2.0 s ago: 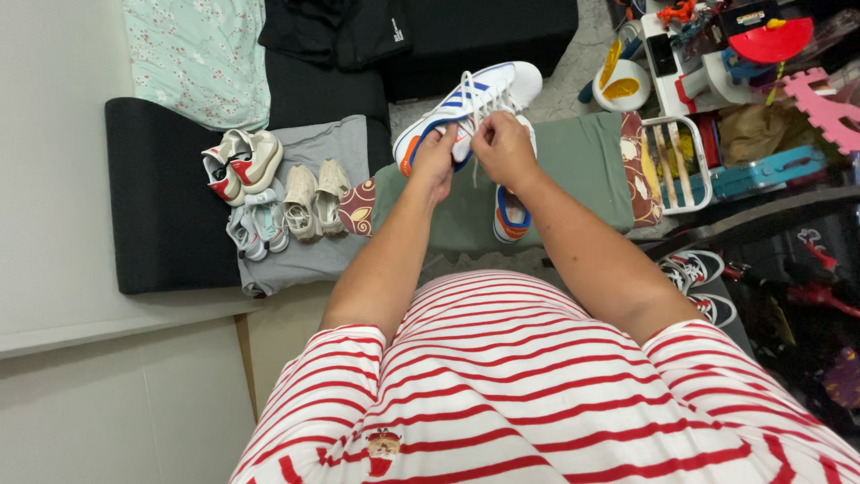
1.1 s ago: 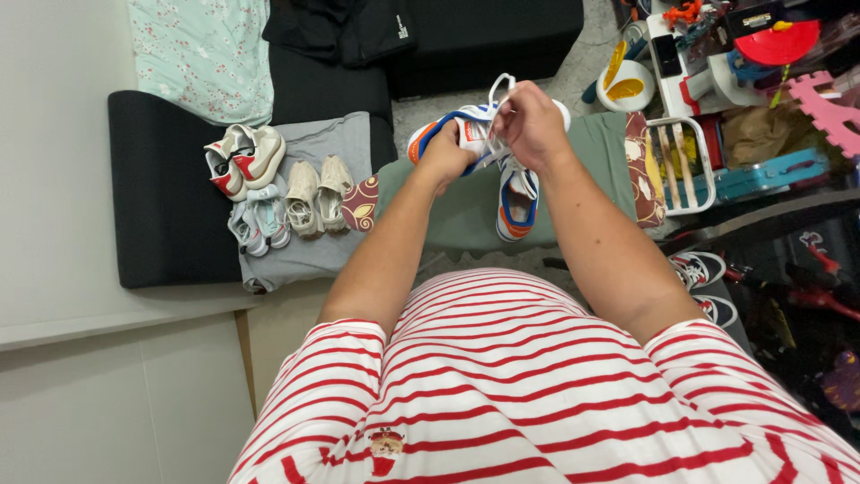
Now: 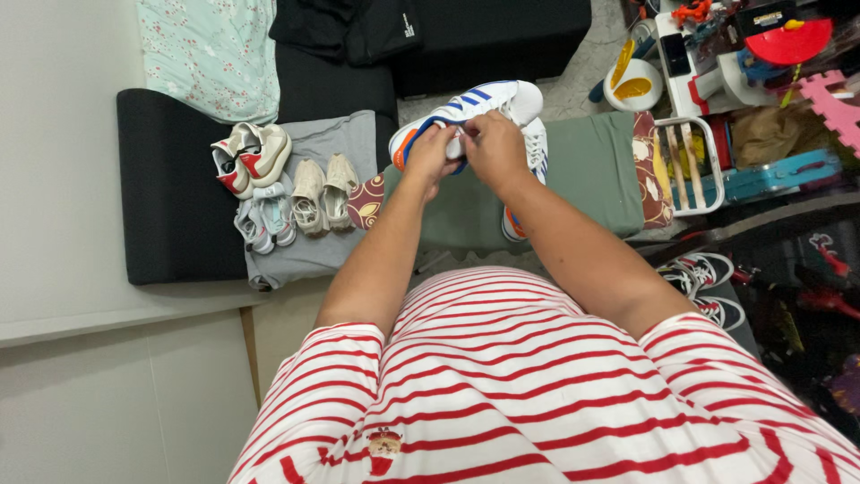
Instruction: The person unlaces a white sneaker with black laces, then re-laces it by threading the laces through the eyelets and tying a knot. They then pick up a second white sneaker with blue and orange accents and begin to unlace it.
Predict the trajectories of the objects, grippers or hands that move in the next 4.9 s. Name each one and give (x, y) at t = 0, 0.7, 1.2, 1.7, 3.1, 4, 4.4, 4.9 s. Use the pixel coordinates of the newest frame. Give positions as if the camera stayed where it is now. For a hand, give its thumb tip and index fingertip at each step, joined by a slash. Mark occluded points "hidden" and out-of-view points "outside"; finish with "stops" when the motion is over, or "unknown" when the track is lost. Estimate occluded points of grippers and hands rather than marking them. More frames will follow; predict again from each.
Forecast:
white sneaker with blue and orange accents: (465, 118) (453, 126) (444, 120) (457, 123) (448, 141) (438, 152) (446, 174) (449, 181)
white shoelace: (481, 117) (462, 129) (455, 159) (473, 131) (469, 141) (465, 150) (457, 153) (455, 178)
left hand: (450, 128)/(458, 126) (443, 133)/(452, 135) (428, 126)/(436, 124) (443, 128)/(451, 130) (446, 160)/(447, 148) (444, 170)/(441, 158) (448, 184)/(448, 171) (447, 193)/(446, 181)
right hand: (465, 138)/(469, 128) (457, 156)/(468, 144) (471, 209)/(469, 205) (475, 149)/(482, 143) (462, 163)/(470, 160) (467, 133)/(472, 137) (472, 122)/(470, 120) (463, 192)/(468, 188)

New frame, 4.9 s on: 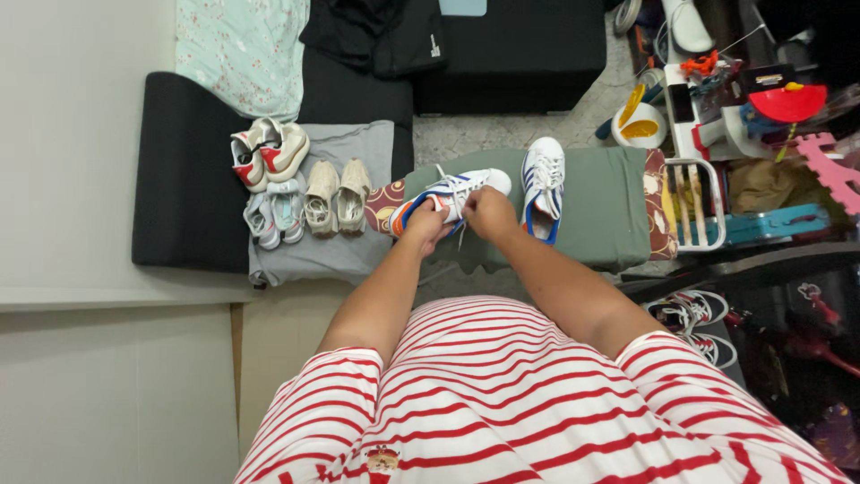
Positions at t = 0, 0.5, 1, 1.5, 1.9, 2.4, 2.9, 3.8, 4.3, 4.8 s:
white shoelace: (458, 196) (459, 201) (456, 198) (457, 174) (459, 197) (462, 211) (449, 195) (458, 214) (442, 193) (456, 222)
left hand: (449, 209)/(449, 197) (456, 225)/(442, 211) (459, 237)/(439, 214) (458, 246)/(438, 224) (458, 238)/(440, 216) (438, 202)/(430, 210) (441, 199)/(425, 210) (434, 188)/(431, 208) (437, 193)/(435, 219) (431, 185)/(431, 207)
right hand: (465, 211)/(471, 207) (467, 214)/(471, 209) (459, 197)/(466, 197) (454, 156)/(458, 148) (460, 217)/(464, 215) (473, 248)/(473, 241) (447, 216)/(453, 208) (480, 239)/(483, 232) (441, 205)/(443, 202) (474, 260)/(476, 262)

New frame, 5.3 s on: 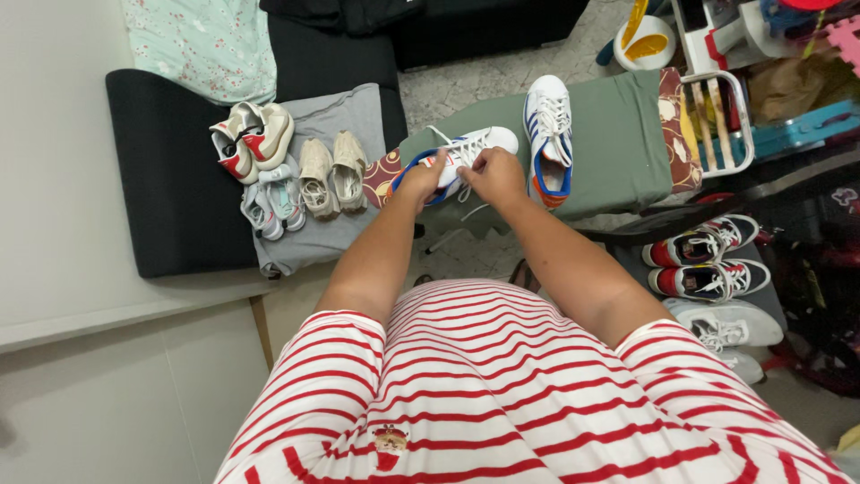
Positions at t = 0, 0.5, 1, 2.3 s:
left hand: (442, 153)/(440, 176) (461, 191)/(442, 172) stops
right hand: (462, 173)/(477, 170) (467, 143)/(476, 156) (468, 173)/(478, 172) (468, 168)/(475, 162)

